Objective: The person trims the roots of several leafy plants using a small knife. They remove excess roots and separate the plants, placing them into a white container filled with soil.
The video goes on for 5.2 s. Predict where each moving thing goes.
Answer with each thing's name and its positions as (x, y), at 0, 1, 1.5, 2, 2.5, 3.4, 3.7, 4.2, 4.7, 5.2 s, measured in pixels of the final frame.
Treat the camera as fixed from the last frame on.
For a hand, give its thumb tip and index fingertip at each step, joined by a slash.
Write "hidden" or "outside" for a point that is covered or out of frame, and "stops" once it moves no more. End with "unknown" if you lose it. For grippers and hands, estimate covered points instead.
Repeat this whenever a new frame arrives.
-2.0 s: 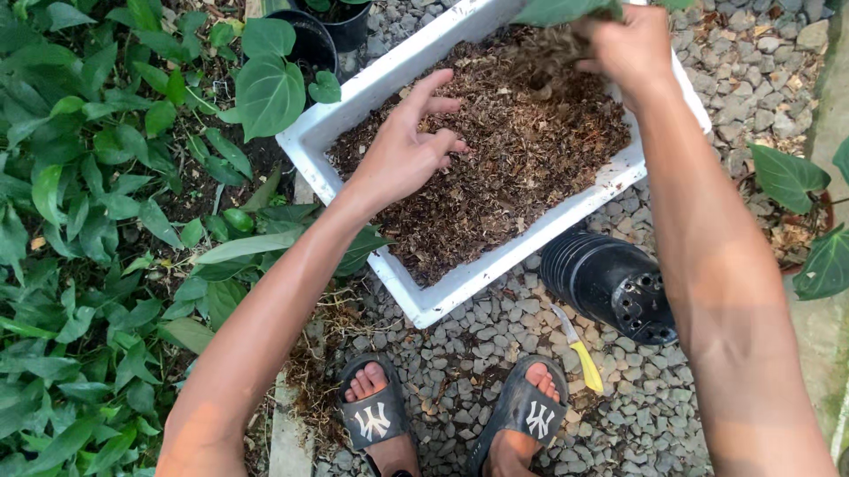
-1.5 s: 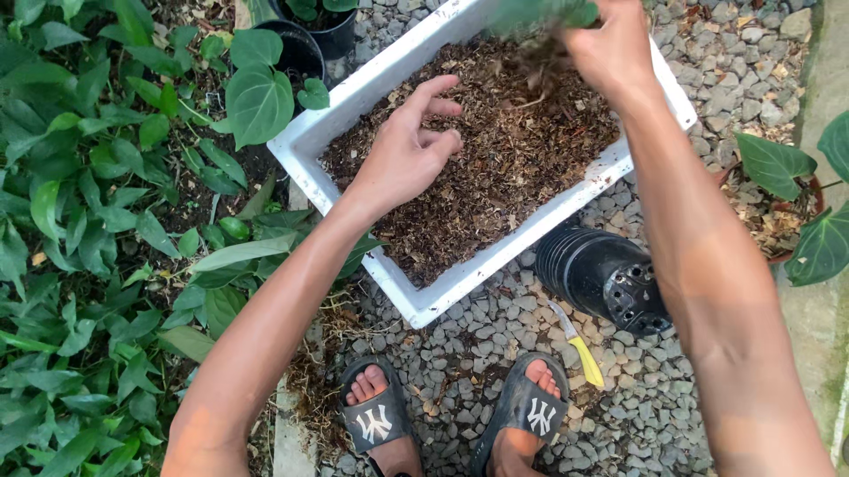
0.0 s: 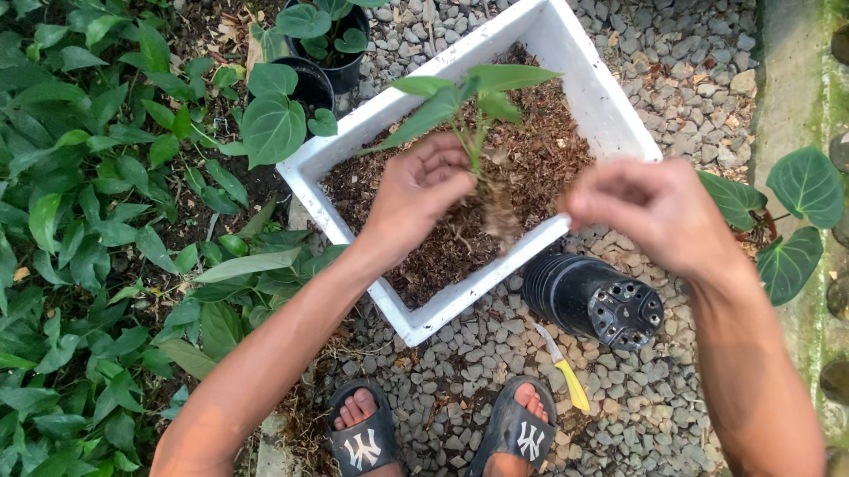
leafy plant with roots: (471, 133) (430, 191) (414, 217) (378, 214) (422, 349) outside (359, 475) outside outside outside
left hand: (473, 183)/(473, 151) (423, 233)/(433, 198) (400, 255)/(410, 207) (361, 262)/(387, 231) (366, 467)/(402, 373) outside outside outside outside outside
right hand: (569, 213)/(559, 212) (529, 249)/(515, 226) (462, 270)/(458, 226) outside/(454, 475) (430, 455)/(433, 393) outside outside outside outside outside

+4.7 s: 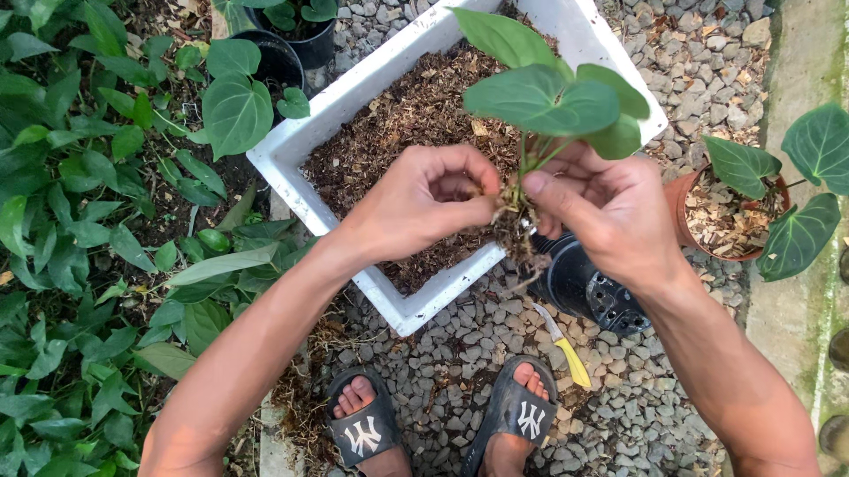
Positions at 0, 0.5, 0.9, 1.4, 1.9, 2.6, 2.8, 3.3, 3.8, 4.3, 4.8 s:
leafy plant with roots: (537, 139) (544, 199) (585, 231) (588, 219) (604, 226) (634, 248) (639, 259) (674, 294) (675, 292) (685, 255) (728, 267)
left hand: (495, 210)/(504, 197) (498, 269)/(511, 261) (498, 299)/(492, 258) (491, 270)/(503, 243) (521, 285)/(529, 251) (536, 326)/(518, 289) (559, 333)/(550, 301) (560, 347)/(565, 322) (593, 336)/(596, 307) (607, 340)/(617, 295) (640, 352)/(642, 294)
right hand: (537, 185)/(527, 168) (545, 253)/(536, 243) (537, 259)/(539, 245) (545, 276)/(544, 211) (551, 270)/(546, 217) (590, 283)/(575, 255) (588, 300)/(576, 259) (607, 345)/(589, 283) (608, 321)/(592, 285) (650, 316)/(629, 278) (664, 344)/(648, 279)

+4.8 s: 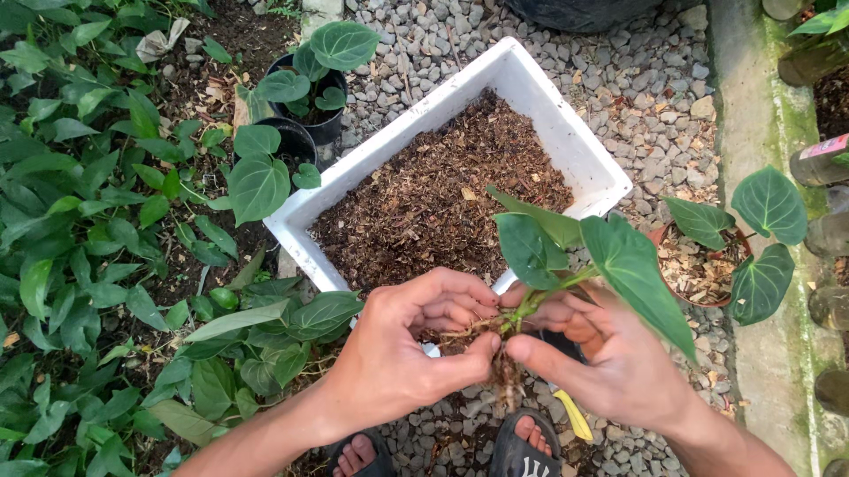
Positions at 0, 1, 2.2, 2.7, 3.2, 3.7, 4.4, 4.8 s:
leafy plant with roots: (564, 276) (594, 293) (633, 317) (646, 265) (648, 266) (643, 257) (560, 257) (622, 245)
left hand: (490, 350)/(492, 301) (534, 366)/(537, 329) (556, 322)/(555, 312) (583, 315)/(585, 294) (574, 301)/(573, 277) (573, 307)/(576, 287) (519, 306)/(534, 301) (563, 303)/(559, 286)
right hand: (529, 350)/(517, 293) (569, 364)/(549, 336) (577, 360)/(565, 319) (609, 332)/(589, 295) (616, 307)/(600, 272) (619, 308)/(606, 283) (586, 324)/(577, 296) (596, 334)/(598, 298)

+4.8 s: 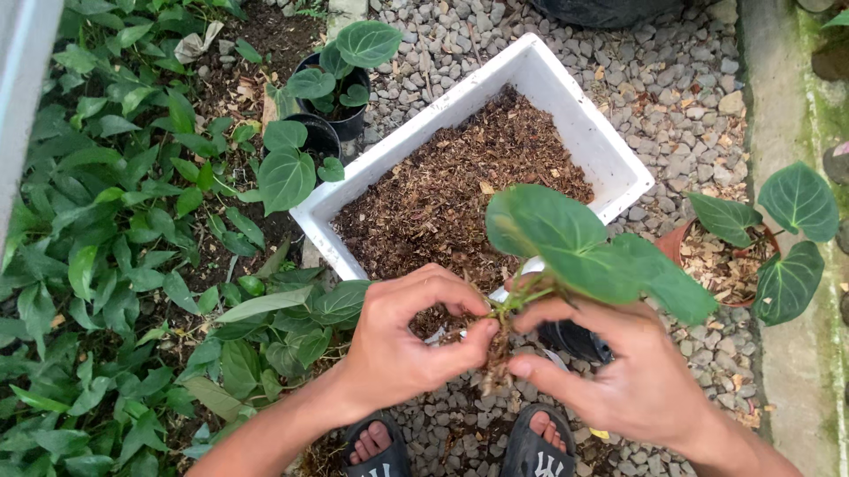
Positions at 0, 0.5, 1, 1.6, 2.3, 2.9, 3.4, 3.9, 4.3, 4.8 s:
leafy plant with roots: (550, 272) (571, 266) (576, 266) (563, 251) (603, 264) (655, 240) (720, 268) (728, 241) (709, 215) (677, 207)
left hand: (484, 333)/(479, 314) (509, 326)/(499, 314) (521, 330)/(508, 319) (511, 322)/(509, 307) (531, 314)/(522, 294) (568, 285)/(558, 264) (611, 285)/(606, 263) (617, 271)/(618, 242) (607, 271)/(609, 238) (585, 270)/(594, 250)
right hand: (519, 367)/(525, 328) (541, 335)/(537, 312) (557, 357)/(545, 323) (556, 340)/(537, 309) (556, 310)/(556, 272) (591, 279)/(597, 246) (630, 279)/(669, 258) (650, 286)/(671, 245) (653, 288)/(655, 234) (646, 286)/(643, 237)

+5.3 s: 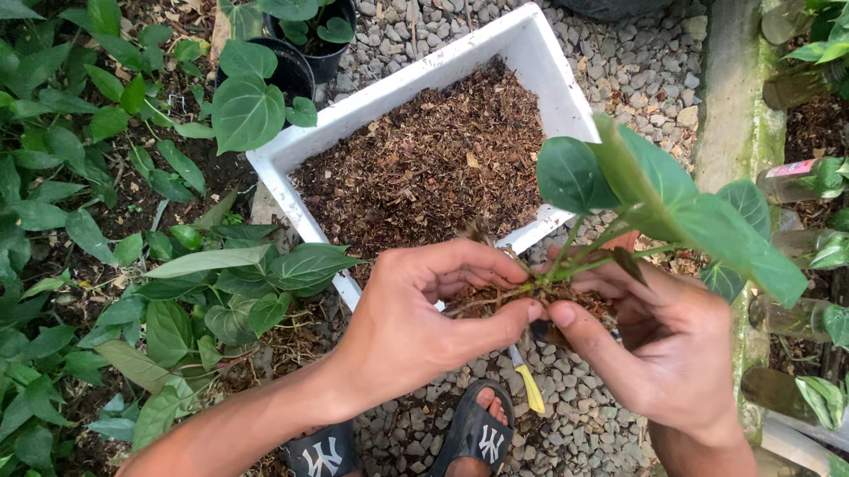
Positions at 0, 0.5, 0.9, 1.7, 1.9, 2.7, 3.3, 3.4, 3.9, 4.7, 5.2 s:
leafy plant with roots: (610, 232) (503, 236) (376, 261) (369, 301) (377, 308) (408, 348) (416, 333) (415, 327) (441, 358) (493, 391) (511, 393)
small yellow-handled knife: (524, 371) (524, 371) (499, 363) (448, 427) (422, 379) (435, 448) (472, 435) (479, 422) (441, 442) (468, 474) outside
left hand: (523, 316)/(524, 280) (439, 284)/(436, 263) (347, 308)/(345, 297) (337, 346)/(330, 335) (343, 354)/(334, 343) (353, 385)/(345, 370) (373, 389)/(363, 369) (370, 384)/(360, 366) (378, 410)/(357, 402) (414, 465)/(392, 469) outside/(413, 467)
right hand: (563, 314)/(570, 264) (481, 306)/(480, 258) (498, 391)/(505, 377) (449, 414)/(442, 416) (409, 387)/(401, 368) (408, 407)/(395, 364) (429, 405)/(423, 362) (429, 421)/(436, 360) (465, 459)/(446, 416) outside/(472, 441) outside/(492, 448)

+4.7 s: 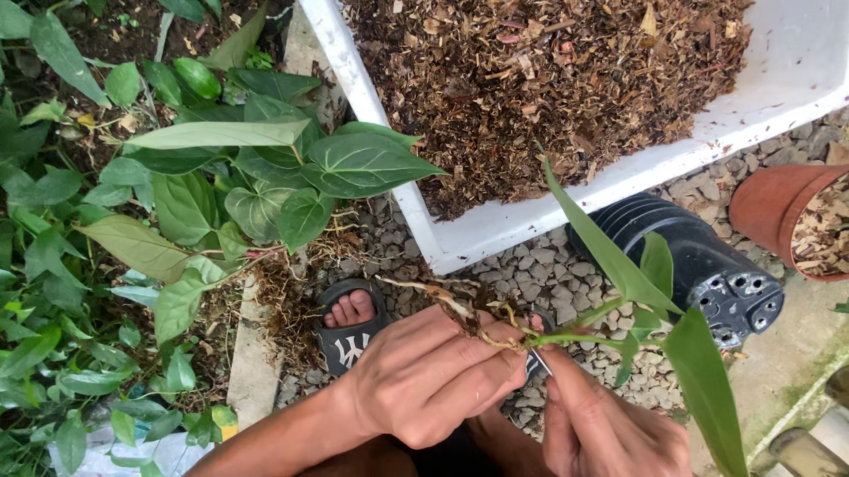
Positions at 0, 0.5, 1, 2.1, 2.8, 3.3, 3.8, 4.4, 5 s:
leafy plant with roots: (617, 318) (643, 327) (668, 323) (681, 361) (689, 373) (691, 344) (669, 336) (750, 298) (736, 262)
small yellow-handled knife: (543, 363) (561, 375) (582, 376) (584, 415) (581, 427) (586, 408) (662, 413) (702, 386) (688, 369)
cut root piece: hidden hidden hidden hidden hidden hidden hidden (521, 311) (471, 317)
left hand: (519, 358)/(501, 358) (531, 384)/(527, 364) (540, 396)/(550, 369) (555, 441)/(552, 417) (555, 458)/(546, 438) (569, 420)/(550, 410) (551, 395)/(553, 393) (500, 323)/(502, 295) (431, 307)/(423, 291)
right hand: (562, 385)/(558, 341) (580, 393)/(576, 352) (599, 396)/(598, 351) (596, 429)/(596, 387) (600, 442)/(601, 400) (608, 428)/(609, 384) (594, 387)/(594, 368) (711, 328)/(678, 318) (687, 311)/(652, 308)

